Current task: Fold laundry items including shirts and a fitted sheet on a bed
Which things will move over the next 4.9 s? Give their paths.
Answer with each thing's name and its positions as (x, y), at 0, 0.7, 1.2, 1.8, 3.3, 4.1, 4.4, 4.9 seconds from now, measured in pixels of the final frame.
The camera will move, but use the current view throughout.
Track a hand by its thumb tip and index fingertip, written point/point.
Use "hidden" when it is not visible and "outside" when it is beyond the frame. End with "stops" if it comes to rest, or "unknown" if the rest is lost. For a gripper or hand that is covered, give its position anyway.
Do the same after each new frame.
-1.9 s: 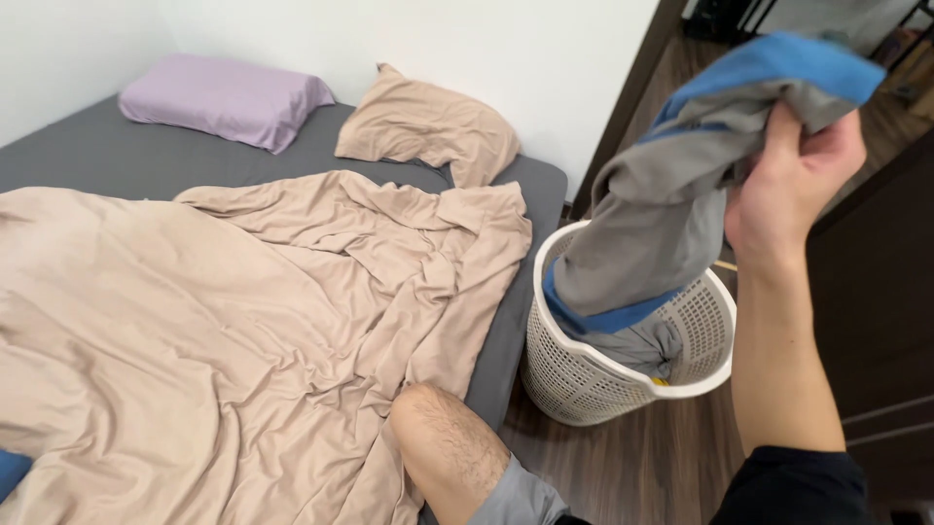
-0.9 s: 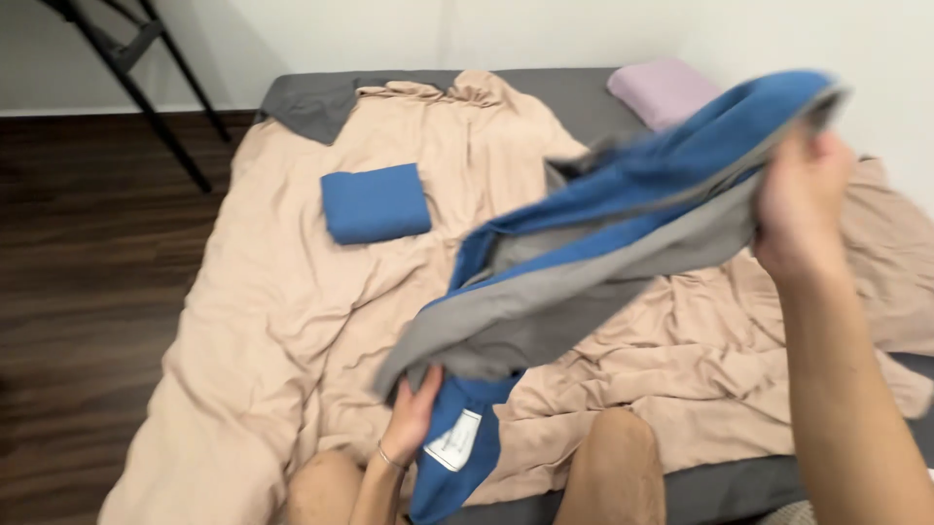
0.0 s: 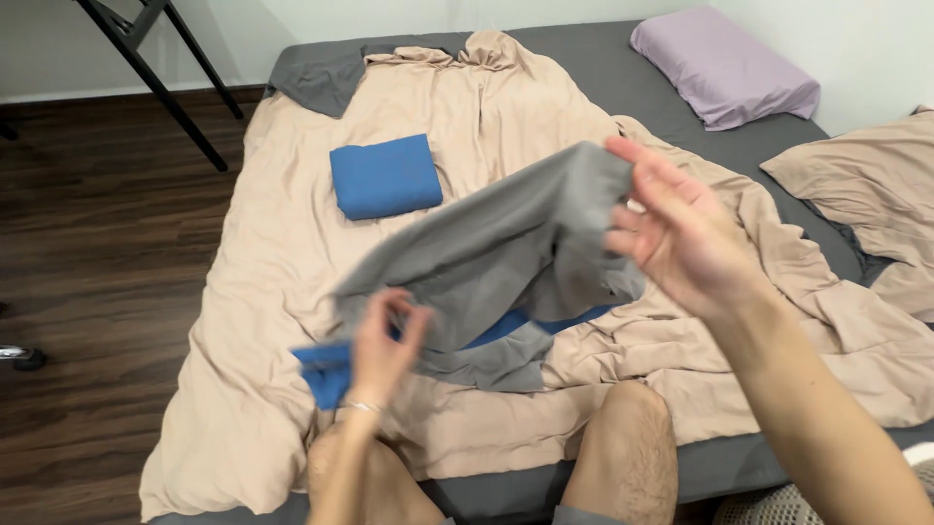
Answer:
blue and grey pillowcase with white label: (489, 262) (435, 317) (440, 344) (453, 365) outside outside outside outside
left hand: (423, 316)/(403, 304) (442, 309)/(456, 308) (411, 348)/(421, 329) (429, 378)/(427, 419) (446, 34)/outside outside outside outside
right hand: (633, 182)/(607, 150) (484, 331)/(472, 261) (489, 397)/(497, 378) (549, 351)/(553, 364) outside outside outside outside

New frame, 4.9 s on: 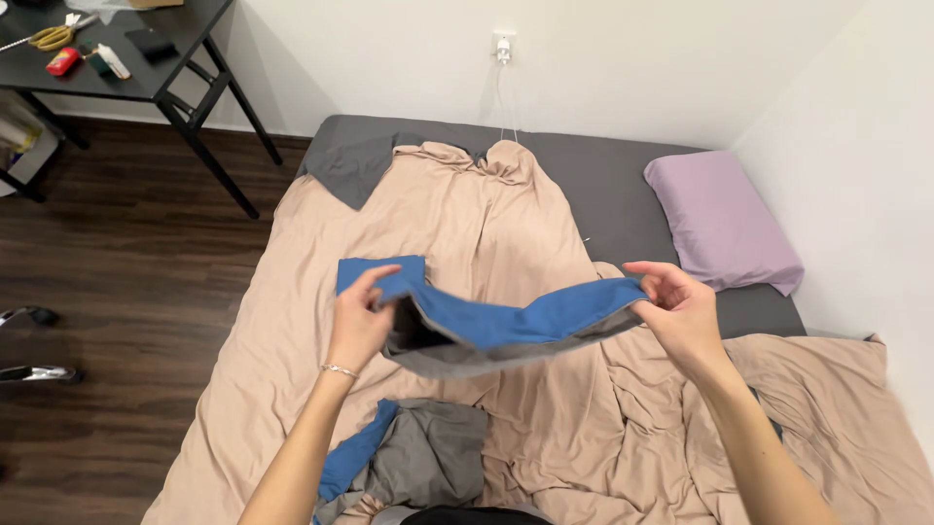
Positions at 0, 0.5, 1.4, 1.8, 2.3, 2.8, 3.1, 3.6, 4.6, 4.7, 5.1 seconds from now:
blue and grey pillowcase with white label: (504, 324) (517, 315) (528, 320) (539, 315) (546, 326) (577, 360) (617, 402) (621, 405) (546, 333) (540, 352) (528, 381)
left hand: (388, 303)/(397, 270) (369, 275)/(379, 258) (390, 283)/(384, 293) (371, 266)/(390, 260) (396, 279)/(382, 277) (418, 328)/(418, 318) (410, 366)/(426, 322) (447, 329)/(467, 315) (477, 277)/(467, 280) (471, 301)/(461, 307) (451, 434)/(428, 428)
right hand: (629, 303)/(630, 261) (684, 292)/(663, 280) (734, 294)/(717, 285) (769, 301)/(726, 306) (738, 337)/(754, 309) (814, 405)/(839, 419) (878, 507)/(883, 483) (856, 461)/(830, 441) (665, 314)/(668, 317) (655, 343)/(657, 346) (610, 441)/(615, 441)

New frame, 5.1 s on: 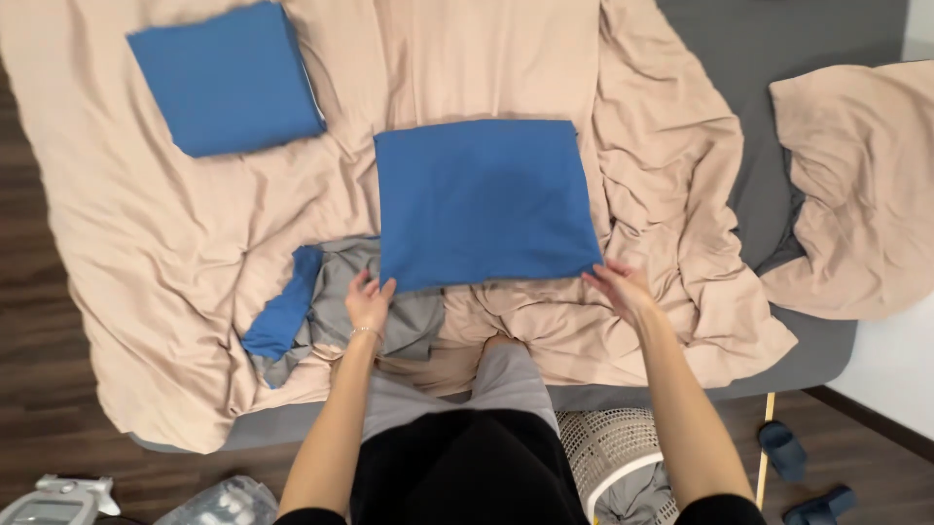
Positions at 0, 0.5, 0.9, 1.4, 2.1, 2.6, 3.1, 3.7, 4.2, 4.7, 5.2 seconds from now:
blue and grey pillowcase with white label: (486, 201) (481, 210) (477, 200) (480, 203) (468, 262) (462, 331) (433, 329) (359, 354) (343, 379) (375, 427) (457, 372)
left hand: (395, 281)/(367, 274) (397, 270)/(394, 276) (389, 264)/(385, 266) (400, 287)/(395, 292) (329, 281)/(344, 286) (276, 315)/(297, 324) (212, 339)/(228, 366) (103, 366)/(95, 320) outside outside outside
right hand: (591, 266)/(597, 262) (574, 265)/(574, 273) (577, 256)/(577, 260) (558, 266)/(562, 272) (631, 277)/(624, 288) (656, 308)/(661, 325) (623, 316)/(642, 327) (608, 367)/(607, 314) (695, 370)/(713, 361) (828, 351)/(790, 336) (675, 296)/(667, 270)

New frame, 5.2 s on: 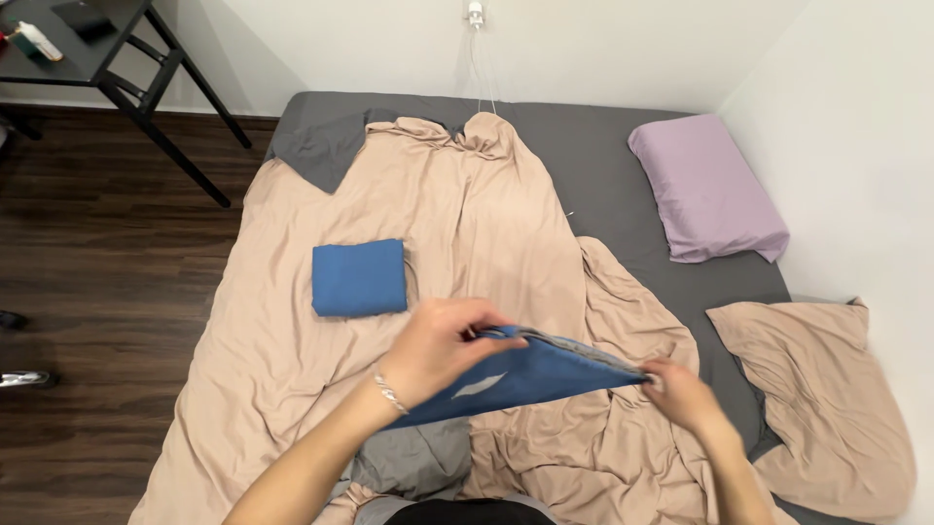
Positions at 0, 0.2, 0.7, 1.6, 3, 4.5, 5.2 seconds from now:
blue and grey pillowcase with white label: (518, 372) (521, 373) (504, 409) (522, 397) (536, 345) (530, 428) (527, 420)
left hand: (520, 347)/(507, 335) (559, 355)/(546, 351) (541, 348)/(555, 344) (549, 359)/(557, 356) (411, 293)/(425, 285) (452, 498)/(460, 469) (462, 461)/(464, 448)
right hand: (641, 385)/(634, 371) (581, 375)/(581, 348) (560, 360)/(571, 348) (568, 364)/(578, 358) (664, 338)/(657, 326) outside/(604, 523) (609, 465)/(605, 459)

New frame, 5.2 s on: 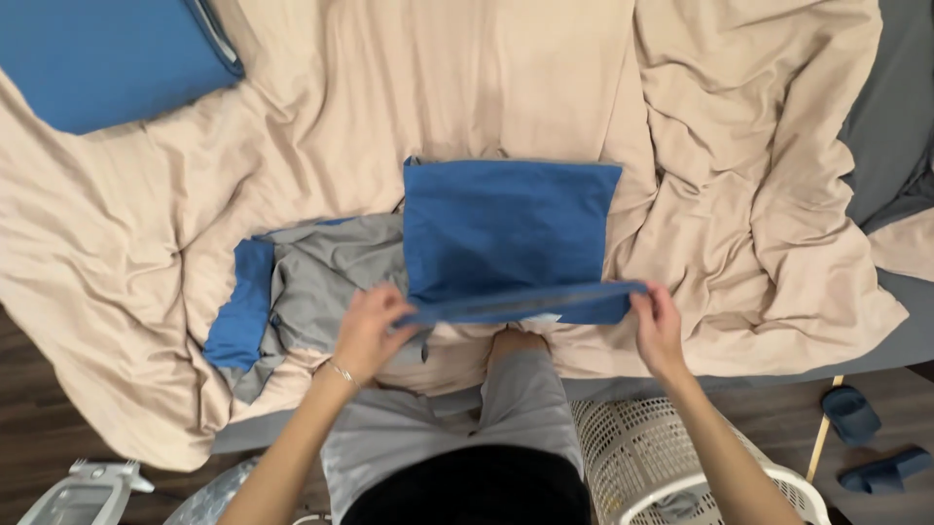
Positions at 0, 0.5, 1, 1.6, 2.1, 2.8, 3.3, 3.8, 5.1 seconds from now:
blue and grey pillowcase with white label: (508, 245) (508, 211) (502, 208) (506, 205) (494, 216) (497, 218) (501, 219) (562, 217) (487, 308)
left hand: (411, 327)/(411, 312) (407, 162)/(409, 172) (426, 192)/(405, 189) (510, 206)/(521, 178) (570, 191)/(563, 151) (582, 204)/(583, 193) (576, 231)/(574, 225) (526, 198)/(541, 190) (439, 353)/(451, 347)
right hand: (636, 291)/(632, 280) (619, 161)/(617, 163) (515, 208)/(523, 178) (516, 227)/(524, 195) (567, 254)/(590, 269) (555, 262)/(601, 258) (563, 272)/(602, 239) (601, 280)/(627, 274) (547, 366)/(538, 353)

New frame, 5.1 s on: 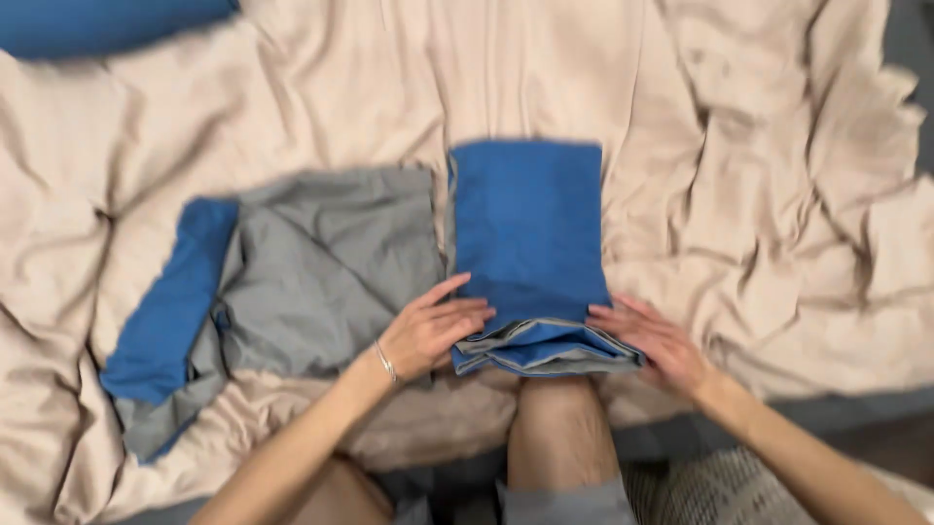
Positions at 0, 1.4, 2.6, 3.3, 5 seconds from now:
blue and grey pillowcase with white label: (528, 255) (519, 193) (525, 192) (531, 194) outside
left hand: (465, 319)/(480, 318) (467, 221)/(436, 209) (454, 184)/(437, 146) (402, 273)/(409, 254) unknown
right hand: (621, 342)/(604, 327) (528, 192)/(530, 155) (581, 160)/(610, 149) (573, 143)/(577, 156) outside

